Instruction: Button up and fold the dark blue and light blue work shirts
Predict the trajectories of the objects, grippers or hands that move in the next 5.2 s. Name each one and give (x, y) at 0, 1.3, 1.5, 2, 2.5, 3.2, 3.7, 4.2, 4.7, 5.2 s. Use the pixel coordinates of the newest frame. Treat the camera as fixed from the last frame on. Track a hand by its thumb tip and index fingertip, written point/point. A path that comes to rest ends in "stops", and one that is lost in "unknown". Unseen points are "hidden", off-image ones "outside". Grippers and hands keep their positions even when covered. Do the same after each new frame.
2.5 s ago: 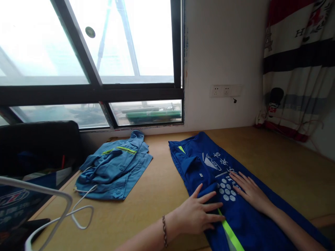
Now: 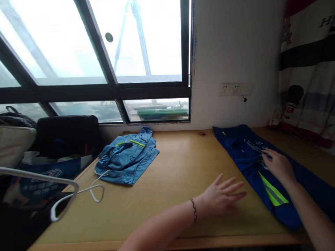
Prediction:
light blue work shirt: (128, 158) (178, 188) (178, 189) (188, 186) (183, 189) (183, 193) (180, 191) (178, 191) (183, 192) (184, 188)
left hand: (237, 209)/(243, 192) (179, 169)/(185, 164) (157, 152)/(160, 147) (155, 158)/(151, 153) (171, 167)/(170, 160) (165, 158)/(167, 153) (166, 206)/(172, 204) outside/(161, 246) (180, 175)/(181, 166) (185, 163)/(184, 154)
right hand: (262, 154)/(260, 153) (201, 167)/(203, 162) (200, 173)/(201, 162) unknown

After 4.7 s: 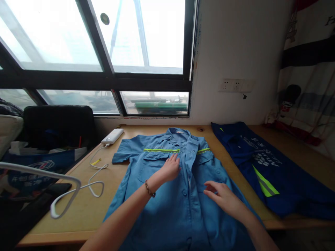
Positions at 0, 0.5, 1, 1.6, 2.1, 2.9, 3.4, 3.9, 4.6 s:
light blue work shirt: (182, 185) (183, 181) (178, 179) (179, 181) (179, 179) (180, 180) (182, 178) (180, 177) (179, 176)
left hand: (179, 168)/(181, 160) (184, 157)/(183, 149) (178, 153)/(177, 146) (176, 156)/(174, 147) (175, 153)/(178, 146) (172, 149)/(175, 139) (178, 148)/(177, 147) (177, 146)/(176, 146) (177, 145)/(176, 146)
right hand: (206, 191)/(203, 187) (192, 148)/(193, 146) (186, 149)/(186, 149) (177, 154)/(180, 145) (182, 153)/(180, 153) (182, 149)/(180, 145) (185, 147)/(181, 142) (179, 147)/(176, 146) (179, 147)/(176, 146)

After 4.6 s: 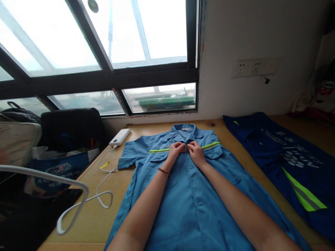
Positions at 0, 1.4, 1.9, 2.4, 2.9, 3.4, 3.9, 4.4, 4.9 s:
light blue work shirt: (190, 181) (191, 183) (193, 184) (195, 186) stops
left hand: (186, 145)/(185, 146) (186, 145)/(183, 142) (186, 143)/(186, 140) (185, 161)/(188, 156) (188, 163)/(187, 163) (189, 164)/(188, 161) (189, 160)/(188, 162) (188, 163)/(185, 161) (188, 163)/(183, 158)
right hand: (189, 147)/(185, 146) (187, 152)/(187, 147) (196, 171)/(192, 168) (202, 165)/(195, 158) (196, 164)/(192, 159) (193, 165)/(189, 162) (190, 169)/(188, 164) (189, 169)/(188, 164) (192, 167)/(188, 161)

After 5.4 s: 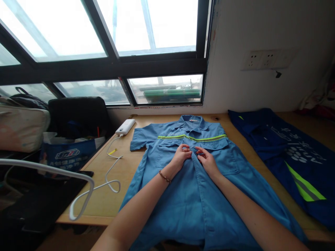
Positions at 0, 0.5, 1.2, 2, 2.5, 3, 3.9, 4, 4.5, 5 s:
light blue work shirt: (198, 174) (197, 173) (200, 167) (199, 172) (199, 173) (199, 173) (198, 173) stops
left hand: (194, 152)/(189, 147) (193, 151)/(191, 145) (196, 142)/(194, 134) (202, 161)/(198, 162) (200, 162)/(198, 160) (201, 163)/(197, 161) (200, 159)/(194, 155) (201, 160)/(194, 154) (200, 160)/(194, 153) (200, 161)/(198, 156)
right hand: (199, 155)/(196, 148) (203, 177)/(200, 174) (212, 157)/(206, 152) (208, 161)/(201, 158) (207, 161)/(200, 158) (205, 160)/(202, 162) (198, 163)/(199, 159) (198, 163)/(198, 157) (200, 164)/(196, 159) (200, 189)/(201, 188)

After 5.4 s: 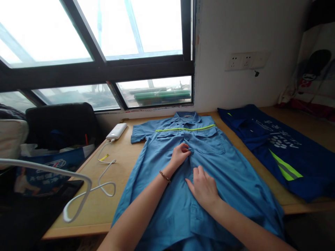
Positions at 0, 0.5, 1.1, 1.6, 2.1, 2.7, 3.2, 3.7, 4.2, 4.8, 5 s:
light blue work shirt: (192, 168) (191, 159) (193, 157) (194, 161) (194, 163) (194, 163) stops
left hand: (192, 152)/(190, 149) (190, 141)/(189, 138) (191, 141)/(192, 138) (194, 155)/(192, 146) (200, 164)/(195, 163) (199, 163)/(194, 161) (197, 160)/(194, 159) (195, 160)/(192, 157) (193, 161)/(190, 156) (192, 161)/(187, 155) (193, 162)/(187, 154)
right hand: (191, 178)/(194, 175) (192, 160)/(196, 157) (198, 158)/(202, 159) (208, 157)/(199, 154) (205, 160)/(198, 159) (202, 160)/(199, 161) (195, 162)/(198, 162) (195, 163)/(197, 161) (195, 165)/(193, 156) (196, 166)/(194, 158) (196, 166)/(194, 159)

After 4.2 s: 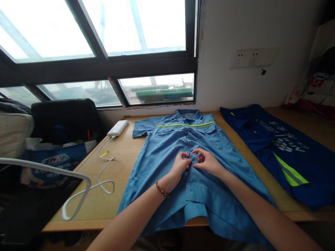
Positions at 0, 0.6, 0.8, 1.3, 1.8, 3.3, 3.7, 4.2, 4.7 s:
light blue work shirt: (191, 163) (190, 163) (190, 163) (191, 163) (191, 163) (190, 152) stops
left hand: (192, 161)/(190, 156) (192, 162)/(187, 155) (192, 162)/(187, 154) (193, 163)/(189, 154) (197, 162)/(191, 153) (198, 150)/(198, 146) (193, 160)/(196, 148) (206, 176)/(212, 174) (205, 182)/(202, 178)
right hand: (195, 166)/(193, 156) (195, 167)/(194, 159) (195, 167)/(193, 160) (194, 158)/(196, 162) (194, 157)/(197, 161) (196, 174)/(194, 171) (208, 167)/(203, 168) unknown

